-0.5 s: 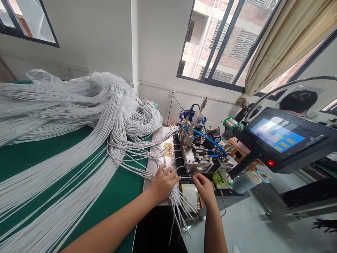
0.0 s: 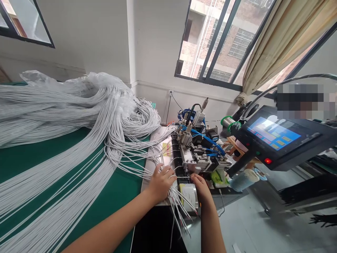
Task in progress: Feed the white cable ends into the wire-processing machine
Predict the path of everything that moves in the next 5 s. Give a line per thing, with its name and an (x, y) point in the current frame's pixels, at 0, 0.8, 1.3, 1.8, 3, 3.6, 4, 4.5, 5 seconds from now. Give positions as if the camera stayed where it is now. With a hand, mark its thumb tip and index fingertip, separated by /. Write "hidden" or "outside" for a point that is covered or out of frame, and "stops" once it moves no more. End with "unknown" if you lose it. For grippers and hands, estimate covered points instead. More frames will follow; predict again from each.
white cable: hidden hidden (183, 197) (185, 189) (183, 178) (181, 177) (180, 177) hidden hidden
left hand: (171, 180)/(176, 179) (169, 179)/(173, 176) (173, 176)/(174, 173) (169, 179)/(177, 177) (171, 182)/(179, 177) (170, 182)/(175, 179) (169, 182)/(172, 180) (170, 178)/(178, 171) (172, 180)/(181, 175)
right hand: (191, 176)/(194, 182) (199, 182)/(198, 187) (194, 208)/(195, 212) (197, 194)/(197, 199) (191, 175)/(193, 181) (191, 177)/(193, 182) (198, 178)/(197, 185) (196, 192)/(193, 195) (196, 192)/(195, 197)

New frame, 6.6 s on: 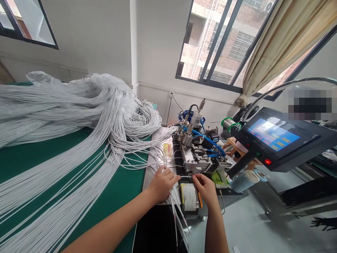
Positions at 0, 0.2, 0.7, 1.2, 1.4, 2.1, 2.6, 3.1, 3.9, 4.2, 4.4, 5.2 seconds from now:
white cable: hidden hidden hidden hidden hidden (180, 207) (185, 194) (188, 184) (186, 182) (185, 181) (186, 179) (185, 178)
left hand: (173, 181)/(179, 178) (171, 182)/(178, 178) (171, 183)/(176, 180) (169, 179)/(171, 181) (171, 181)/(176, 180) (171, 182)/(177, 181) (170, 182)/(176, 179) (177, 183)/(184, 179) (178, 183)/(176, 185) (178, 180)/(174, 184) (177, 178)/(178, 180) (172, 179)/(180, 178)
right hand: (193, 177)/(192, 179) (192, 176)/(193, 180) (192, 177)/(194, 182) (199, 179)/(198, 186) (200, 183)/(198, 190) (187, 223)/(187, 227) (197, 205)/(197, 211) (200, 184)/(198, 189) (197, 177)/(192, 176) (196, 177)/(191, 176) (195, 177)/(191, 177) (191, 176)/(194, 182)

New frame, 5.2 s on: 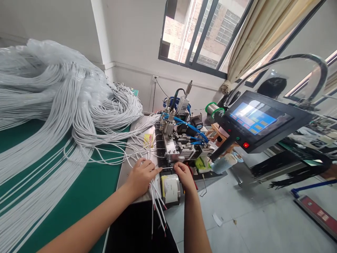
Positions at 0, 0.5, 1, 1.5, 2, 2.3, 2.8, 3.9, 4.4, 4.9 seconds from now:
white cable: hidden hidden (155, 201) (168, 172) (166, 172) (167, 170) (167, 167) (165, 169) hidden hidden
white cable: hidden hidden hidden hidden hidden hidden hidden hidden (156, 196) (165, 174)
left hand: (153, 172)/(161, 169) (152, 172)/(156, 172) (151, 171)/(158, 165) (157, 172)/(162, 169) (157, 172)/(155, 176) (155, 172)/(159, 172) (155, 171)/(161, 169) (152, 173)/(156, 172) (154, 172)/(161, 165) (155, 171)/(161, 168)
right hand: (174, 166)/(177, 171) (178, 168)/(178, 174) (157, 210)/(160, 211) (181, 172)/(179, 173) (178, 168)/(174, 166) (176, 168)/(174, 168) (174, 165)/(176, 170) (180, 170)/(181, 177) (159, 194)/(161, 195) (170, 178)/(170, 181)

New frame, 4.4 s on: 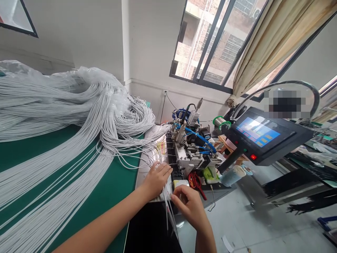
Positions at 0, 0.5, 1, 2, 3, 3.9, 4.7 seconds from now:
white cable: (170, 198) (177, 178) (178, 177) (178, 174) (176, 174) hidden hidden
left hand: (166, 177)/(172, 170) (168, 175)/(173, 173) (168, 177)/(172, 178) (166, 177)/(174, 174) (165, 177)/(171, 175) (171, 176)/(175, 171) (166, 177)/(174, 176)
right hand: (173, 195)/(174, 197) (182, 182)/(181, 185) (186, 174)/(184, 179) (185, 172)/(187, 179) (188, 177)/(188, 184) (188, 177)/(187, 175) (189, 174)/(187, 175)

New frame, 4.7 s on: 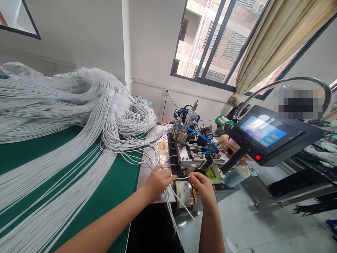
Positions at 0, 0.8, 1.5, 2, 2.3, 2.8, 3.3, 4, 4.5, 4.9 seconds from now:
white cable: hidden hidden hidden hidden (170, 193) (178, 174) (181, 175) (180, 174) (178, 175) hidden
left hand: (167, 178)/(176, 177) (167, 178)/(175, 174) (166, 178)/(172, 176) (169, 175)/(173, 170) (170, 175)/(173, 172) (170, 173)/(173, 173) (170, 176)/(177, 176) (168, 178)/(177, 175) (167, 177)/(171, 177) (168, 177)/(176, 172)
right hand: (191, 175)/(189, 176) (187, 172)/(189, 179) (189, 175)/(190, 182) (175, 192)/(177, 195) (173, 190)/(173, 195) (187, 174)/(185, 177) (188, 172)/(186, 176) (187, 173)/(189, 178) (190, 174)/(191, 183) (181, 194)/(178, 194)

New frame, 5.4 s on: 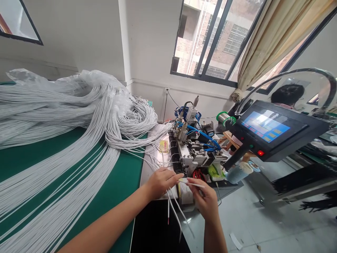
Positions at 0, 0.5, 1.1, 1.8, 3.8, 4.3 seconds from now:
bunch of white cables: (170, 193) (170, 193) (169, 191) (169, 191) (168, 184) (172, 185)
white cable: hidden hidden hidden hidden (171, 192) (178, 193)
left hand: (176, 182)/(183, 176) (178, 183)/(178, 181) (174, 178)/(173, 181) (172, 176)/(180, 175) (173, 173)/(177, 169) (176, 179)/(181, 174)
right hand: (190, 186)/(186, 183) (198, 176)/(196, 175) (197, 176)/(193, 174) (192, 174)/(191, 174) (176, 195)/(170, 189) (178, 194)/(173, 190)

